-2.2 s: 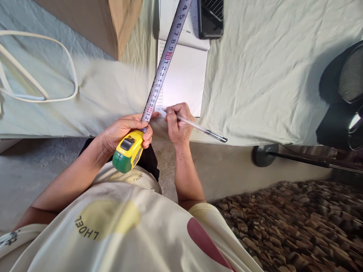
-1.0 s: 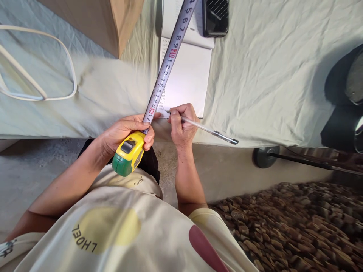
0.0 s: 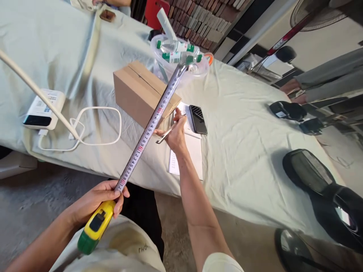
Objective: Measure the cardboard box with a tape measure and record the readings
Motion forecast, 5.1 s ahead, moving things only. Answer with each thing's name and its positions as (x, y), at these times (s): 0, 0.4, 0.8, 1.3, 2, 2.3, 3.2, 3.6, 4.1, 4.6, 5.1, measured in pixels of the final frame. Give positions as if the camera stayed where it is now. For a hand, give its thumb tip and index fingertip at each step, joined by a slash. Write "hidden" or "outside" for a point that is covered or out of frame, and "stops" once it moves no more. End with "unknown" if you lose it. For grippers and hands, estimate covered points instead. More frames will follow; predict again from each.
yellow and green tape measure: (97, 225) (86, 228) (91, 230) (84, 221) (43, 161) (46, 163) (106, 211) (108, 212) (146, 203) (152, 198) (153, 197)
clear pen with black cap: (169, 131) (172, 129) (179, 135) (200, 137) (237, 163) (237, 162) (201, 128) (202, 154) (202, 185) stops
brown cardboard box: (145, 97) (142, 96) (149, 101) (165, 113) (179, 147) (179, 146) (160, 91) (158, 108) (156, 125) stops
left hand: (124, 191)/(127, 196) (114, 189)/(115, 197) (117, 190)/(117, 198) (114, 188)/(112, 196) (79, 146)/(80, 142) (81, 152)/(81, 152) (122, 180)/(120, 185) (124, 184)/(121, 187) (165, 182)/(172, 177) (170, 179)/(176, 175) (170, 178)/(176, 174)
right hand: (150, 131)/(171, 119) (153, 132)/(173, 121) (159, 138)/(180, 126) (182, 136)/(199, 125) (215, 156)/(217, 142) (215, 154)/(216, 144) (193, 113)/(191, 124) unknown

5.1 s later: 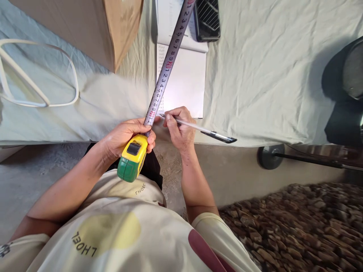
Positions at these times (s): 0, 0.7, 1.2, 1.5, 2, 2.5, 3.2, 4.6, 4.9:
yellow and green tape measure: (133, 157) (133, 157) (133, 157) (133, 157) (133, 157) (133, 157) (133, 157) (130, 162) (114, 172)
clear pen with black cap: (198, 128) (200, 129) (199, 129) (202, 130) (200, 129) (199, 130) (200, 129) (220, 132) (231, 138)
left hand: (152, 130)/(161, 122) (152, 131)/(161, 123) (151, 131)/(162, 122) (151, 131)/(162, 123) (152, 131)/(162, 123) (152, 131)/(162, 123) (152, 132)/(161, 123) (147, 134)/(153, 133) (131, 138)/(134, 139)
right hand: (167, 113)/(165, 119) (169, 113)/(167, 119) (168, 114)/(166, 120) (171, 114)/(169, 120) (169, 114)/(167, 119) (170, 115)/(168, 119) (171, 114)/(169, 119) (211, 117)/(196, 109) (217, 113)/(207, 110)

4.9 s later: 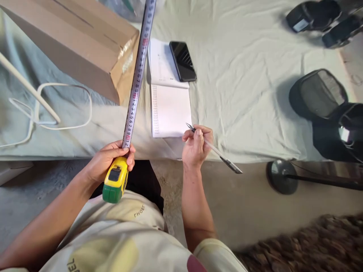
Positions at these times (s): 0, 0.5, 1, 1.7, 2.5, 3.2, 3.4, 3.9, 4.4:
yellow and green tape measure: (116, 180) (119, 152) (137, 126) (128, 117) (129, 107) (120, 105) (116, 104) (116, 104) hidden
clear pen with black cap: (214, 149) (201, 131) (215, 129) (169, 102) (169, 102) hidden hidden hidden hidden
black smartphone: (183, 61) (183, 61) (183, 61) (183, 61) (165, 75) (137, 97) (141, 105) (140, 113) (132, 111)
left hand: (131, 149)/(134, 150) (130, 127)/(139, 121) (148, 104)/(155, 101) (126, 90)/(131, 88) (126, 77)/(124, 63) (122, 93)/(136, 90) (125, 101)/(137, 97) (123, 108)/(135, 103) (115, 107)/(125, 106)
right hand: (200, 129)/(194, 128) (199, 112)/(200, 113) (208, 108)/(204, 111) (179, 82)/(167, 74) unknown

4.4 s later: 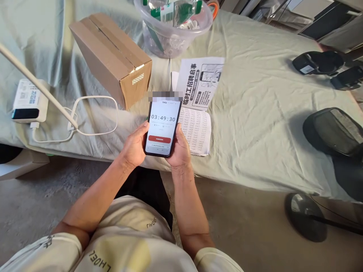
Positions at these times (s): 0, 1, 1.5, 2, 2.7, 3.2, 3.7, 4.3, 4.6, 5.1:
left hand: (149, 121)/(158, 121) (149, 121)/(158, 115) (149, 120)/(157, 113) (151, 123)/(158, 120) (151, 123)/(157, 118) (149, 123)/(155, 119) (147, 125)/(154, 119) (148, 125)/(155, 120) (148, 125)/(154, 119) (153, 127)/(157, 121)
right hand: (178, 121)/(164, 118) (167, 138)/(168, 122) (169, 139)/(169, 124) (163, 139)/(168, 124) (169, 136)/(168, 125) (169, 136)/(168, 124) (180, 122)/(178, 112) (179, 119)/(178, 110) (179, 118)/(178, 110) (174, 118)/(177, 110)

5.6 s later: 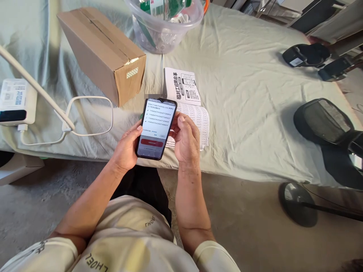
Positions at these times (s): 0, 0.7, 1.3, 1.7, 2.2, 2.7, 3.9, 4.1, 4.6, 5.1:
right hand: (181, 114)/(168, 116) (174, 119)/(166, 116) (174, 118)/(165, 117) (172, 118)/(166, 117) (164, 115)/(169, 120) (168, 116)/(170, 121) (169, 119)/(165, 117) (168, 119)/(165, 118) (167, 119)/(165, 117) (164, 115)/(166, 115)

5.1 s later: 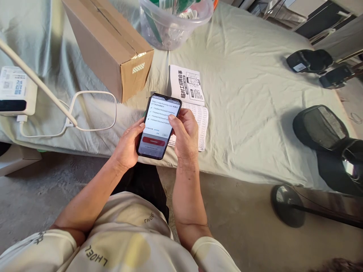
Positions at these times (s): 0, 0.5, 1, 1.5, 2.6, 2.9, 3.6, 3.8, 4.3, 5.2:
black smartphone: (159, 126) (159, 127) (159, 127) (155, 123) (153, 125) (153, 125) (152, 125) stops
left hand: (149, 123)/(156, 116) (150, 122)/(156, 117) (148, 122)/(155, 118) (142, 121)/(149, 115) (141, 121)/(148, 116) (140, 121)/(147, 117) (139, 121)/(145, 117) (139, 121)/(145, 117) (139, 120)/(145, 118) (136, 121)/(144, 115)
right hand: (170, 112)/(171, 113) (166, 111)/(168, 112) (176, 109)/(172, 120) (171, 119)/(166, 118) (168, 127)/(164, 123) (167, 130)/(164, 124) (164, 129)/(163, 121) (164, 130)/(163, 121) (164, 130)/(162, 118) (162, 131)/(160, 116)

